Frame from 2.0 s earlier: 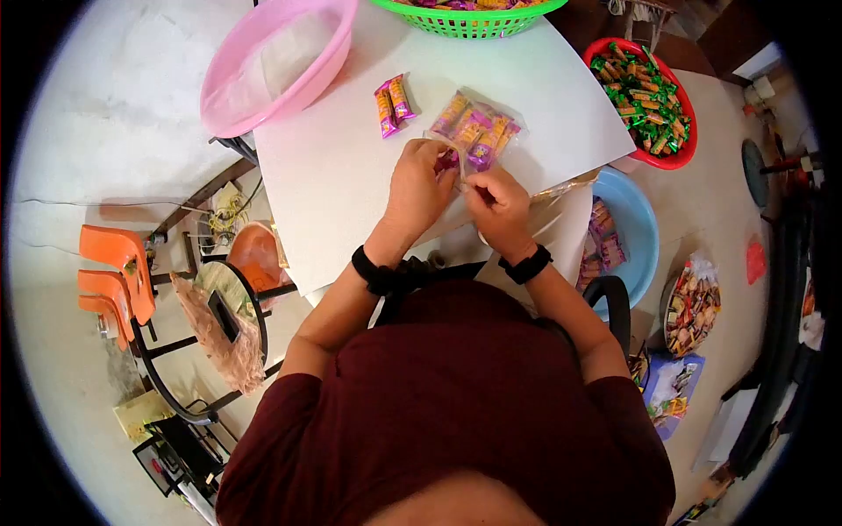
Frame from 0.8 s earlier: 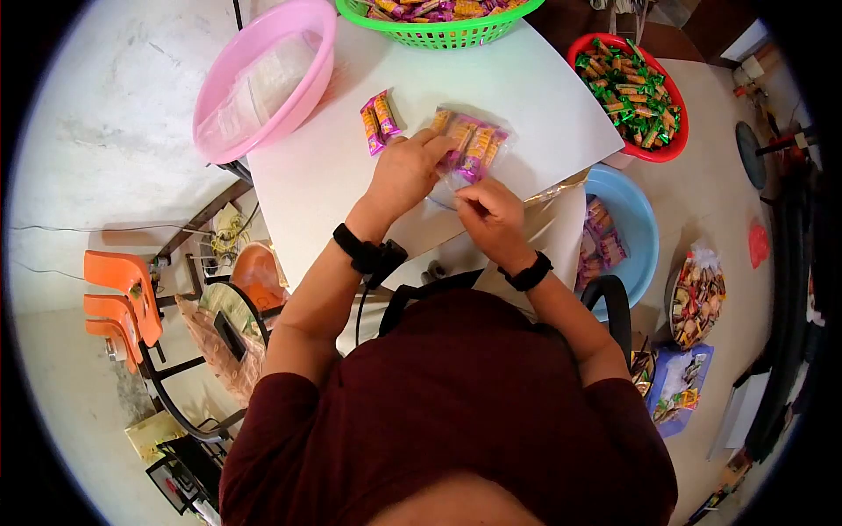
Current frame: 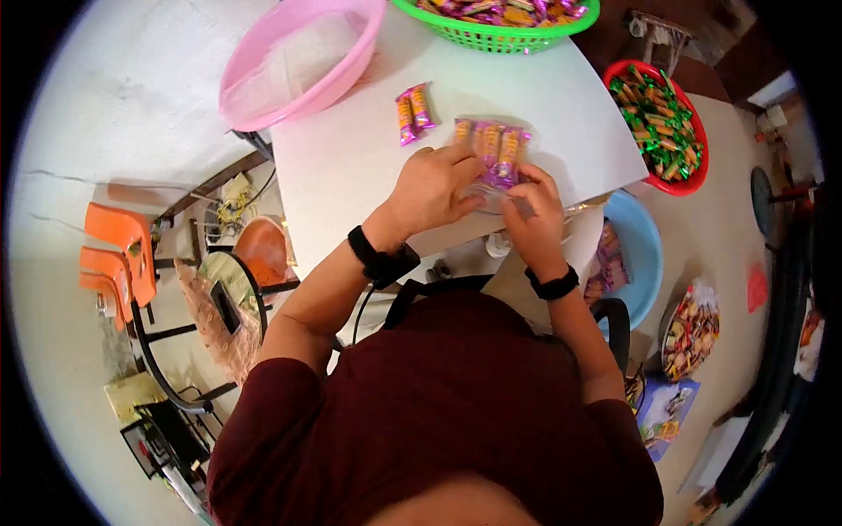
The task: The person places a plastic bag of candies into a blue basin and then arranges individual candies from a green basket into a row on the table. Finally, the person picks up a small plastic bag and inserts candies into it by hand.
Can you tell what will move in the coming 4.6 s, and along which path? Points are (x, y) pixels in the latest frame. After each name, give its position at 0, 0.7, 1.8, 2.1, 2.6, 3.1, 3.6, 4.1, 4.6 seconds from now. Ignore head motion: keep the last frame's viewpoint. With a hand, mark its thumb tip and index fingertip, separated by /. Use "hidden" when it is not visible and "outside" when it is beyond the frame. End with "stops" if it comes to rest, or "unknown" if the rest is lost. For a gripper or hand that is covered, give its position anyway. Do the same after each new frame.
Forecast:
clear zip bag of purple candies: (491, 154) (480, 158) (480, 154) (486, 151) (487, 151) (490, 148) (479, 151) (473, 150) (465, 150)
purple and orange wrapped candy: (405, 117) (386, 129) (447, 179) (462, 162) (467, 151) hidden hidden hidden hidden
purple and orange wrapped candy: (420, 107) (420, 107) (420, 107) (420, 107) (420, 107) (420, 107) (421, 104) (407, 118) (443, 195)
left hand: (477, 188)/(478, 171) (381, 150)/(371, 136) (441, 200)/(430, 179) (455, 185)/(447, 158) (448, 181)/(454, 156) (448, 167)/(455, 157) (423, 132)/(413, 118) (393, 141)/(386, 133) (419, 219)/(416, 202)
right hand: (506, 199)/(509, 191) (487, 203)/(490, 197) (474, 192)/(483, 191) (472, 196)/(482, 193) (475, 194)/(486, 195) (473, 196)/(484, 197) (470, 196)/(479, 195) (465, 192)/(468, 186) (456, 178)/(464, 178)

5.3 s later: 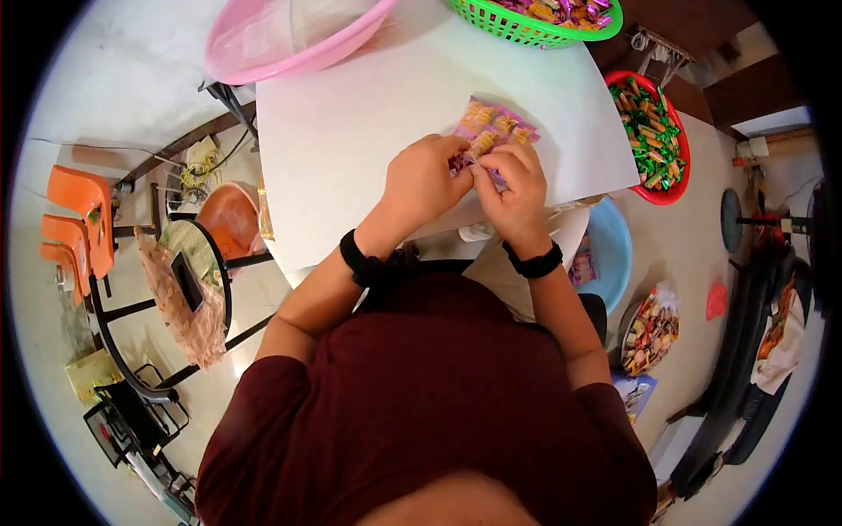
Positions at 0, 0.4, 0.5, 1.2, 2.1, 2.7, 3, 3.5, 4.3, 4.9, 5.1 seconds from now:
left hand: (468, 167)/(461, 145) (469, 161)/(460, 146) (464, 158)/(453, 141) (475, 156)/(474, 140) (471, 141)/(488, 118) (477, 147)/(487, 136) (481, 145)/(484, 143) (471, 150)/(475, 143) (483, 156)/(499, 145) (484, 153)/(496, 144) (465, 160)/(472, 151)
right hand: (476, 167)/(483, 165) (480, 164)/(486, 161) (480, 164)/(486, 162) (492, 157)/(496, 155) (501, 150)/(520, 115) (501, 149)/(506, 118) (504, 152)/(502, 125) (498, 159)/(506, 117) (505, 167)/(514, 131) (520, 174)/(519, 164) (530, 183)/(532, 176)

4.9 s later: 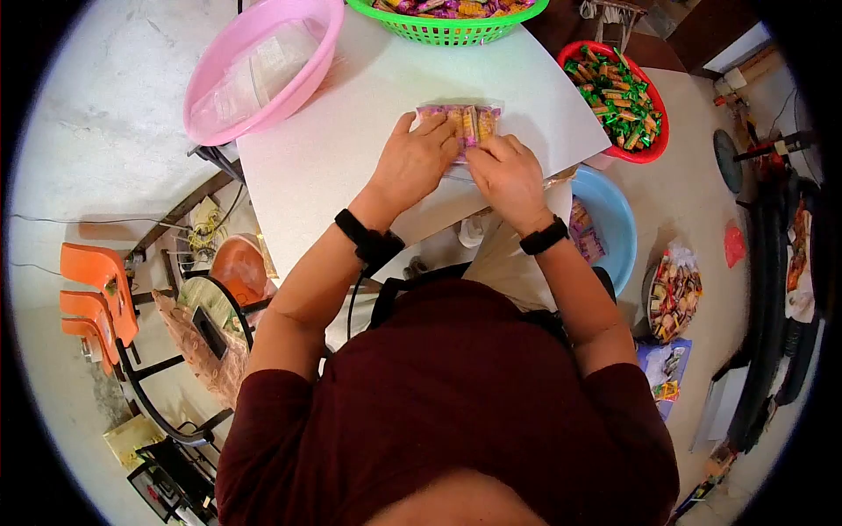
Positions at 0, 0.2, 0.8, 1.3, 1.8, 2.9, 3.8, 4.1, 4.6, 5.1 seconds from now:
clear zip bag of purple candies: (462, 131) (459, 136) (459, 137) (459, 141) (417, 171) (408, 180) (397, 178) stops
left hand: (443, 155)/(453, 144) (428, 167)/(432, 156) (423, 202)/(442, 186) (409, 160)/(414, 151) (373, 186)/(377, 169) (359, 152)/(361, 143) (352, 183)/(348, 174) (346, 177)/(340, 172) (339, 172)/(335, 167) (337, 173)/(330, 172)
right hand: (481, 166)/(477, 157) (493, 172)/(492, 165) (503, 192)/(499, 181) (505, 154)/(506, 144) (470, 162)/(470, 157) (452, 178)/(462, 172) (451, 169)/(456, 162) (448, 164)/(454, 158) (452, 156)/(464, 150) (454, 152)/(469, 146)

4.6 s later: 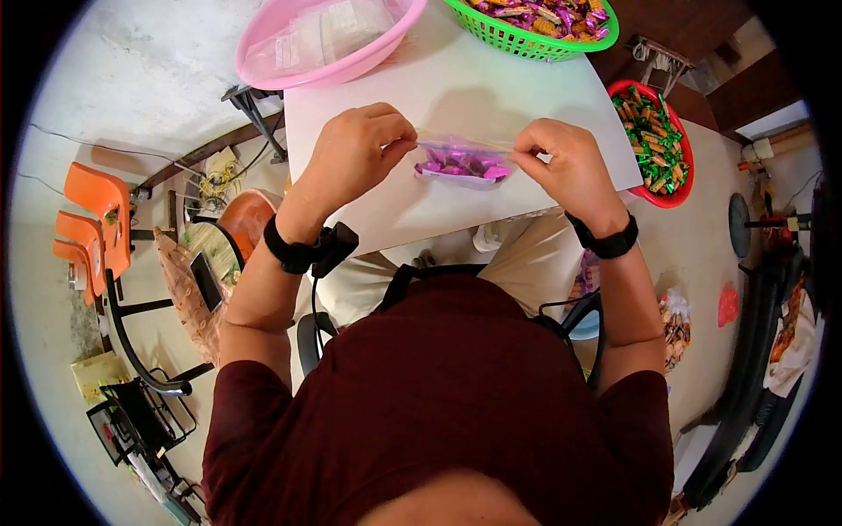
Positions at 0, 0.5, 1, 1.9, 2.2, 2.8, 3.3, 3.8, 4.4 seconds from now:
clear zip bag of purple candies: (463, 162) (463, 162) (458, 156) (458, 156) (464, 154) (439, 162) (439, 157) (423, 149) (431, 163)
left hand: (405, 144)/(404, 137) (403, 144)/(398, 142) (403, 137)/(407, 125) (392, 124)/(397, 107) (442, 139)/(439, 98) (421, 146)/(419, 141) (382, 143)/(383, 138) (359, 121)/(351, 130) (395, 119)/(386, 127)
right hand: (518, 156)/(531, 154) (520, 154)/(536, 152) (511, 139)/(507, 119) (504, 117)/(497, 127) (486, 122)/(482, 130) (488, 132)/(483, 134) (493, 131)/(484, 132) (499, 130)/(495, 132) (490, 144)/(492, 117)

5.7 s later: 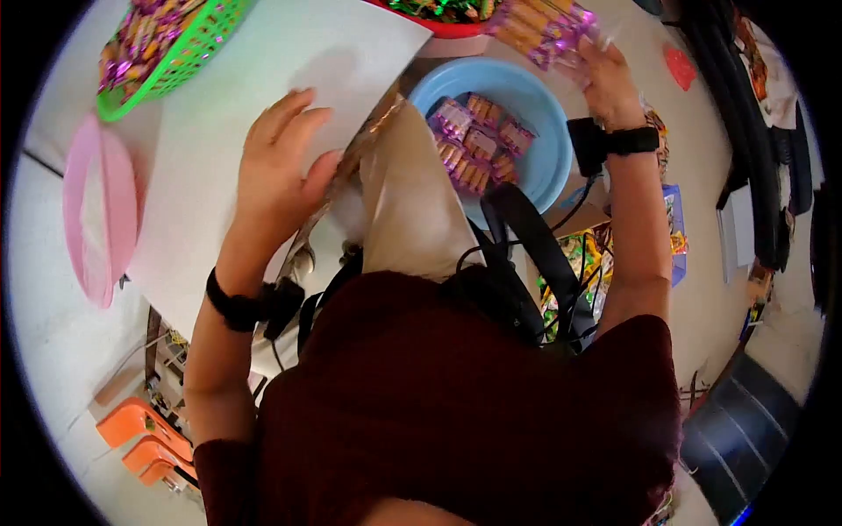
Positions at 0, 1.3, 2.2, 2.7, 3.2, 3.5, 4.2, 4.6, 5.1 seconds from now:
clear zip bag of purple candies: (542, 29) (488, 114) (484, 108) (480, 102) (477, 101) (477, 101) hidden hidden hidden
empty clear zip bag: hidden hidden hidden hidden hidden hidden (113, 191) (113, 191) (109, 218)
left hand: (327, 154)/(325, 109) (339, 156)/(330, 100) (332, 156)/(329, 95) (334, 155)/(328, 95) (343, 149)/(337, 94) (335, 170)/(317, 106) (190, 255)/(164, 240) (185, 253)/(161, 244) (180, 257)/(159, 248)
right hand: (581, 42)/(570, 36) (496, 140)/(500, 133) (506, 104)/(517, 107) (467, 103)/(472, 88) (513, 78)/(519, 74) outside (122, 120)/(126, 109) (98, 223)/(94, 212) (109, 250)/(108, 226)

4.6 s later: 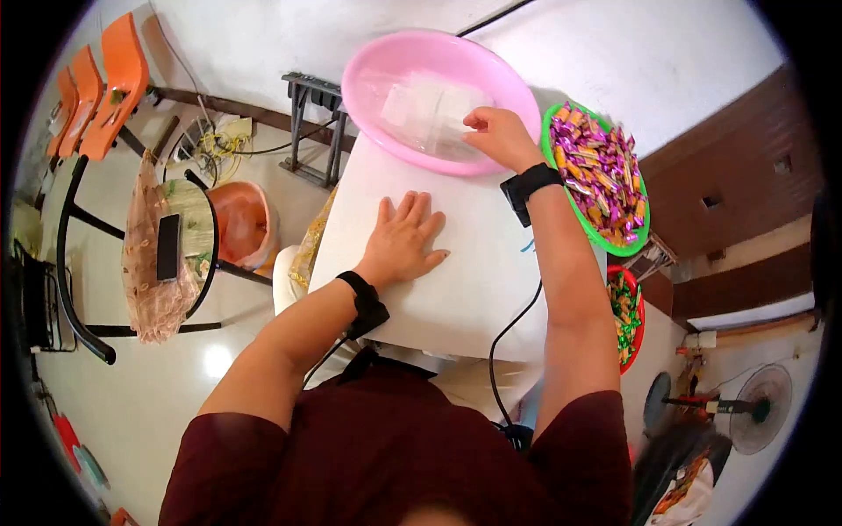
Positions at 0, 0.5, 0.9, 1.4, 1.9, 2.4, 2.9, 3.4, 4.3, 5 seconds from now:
empty clear zip bag: (441, 116) (420, 110) (429, 92) (475, 108) (466, 115) stops
purple and orange wrapped candy: hidden hidden hidden hidden hidden (640, 208) (650, 201) (450, 241) (457, 229) (457, 229)
purple and orange wrapped candy: hidden hidden hidden hidden hidden hidden hidden hidden (628, 211) (494, 239)
left hand: (441, 253)/(437, 215) (440, 251)/(436, 216) (439, 251)/(437, 216) (443, 252)/(441, 216) (441, 252)/(442, 215) (439, 249)/(440, 214) (439, 248)/(440, 213) (432, 234)/(433, 210) (434, 240)/(433, 213) (437, 242)/(433, 212)
right hand: (465, 136)/(468, 123) (426, 140)/(441, 131) (447, 124)/(461, 106) (488, 124)/(493, 122) (588, 173)/(590, 168) (636, 210)/(645, 211) (648, 209)/(654, 202) (469, 234)/(466, 234) (620, 215)/(624, 209) (508, 254)/(512, 245)

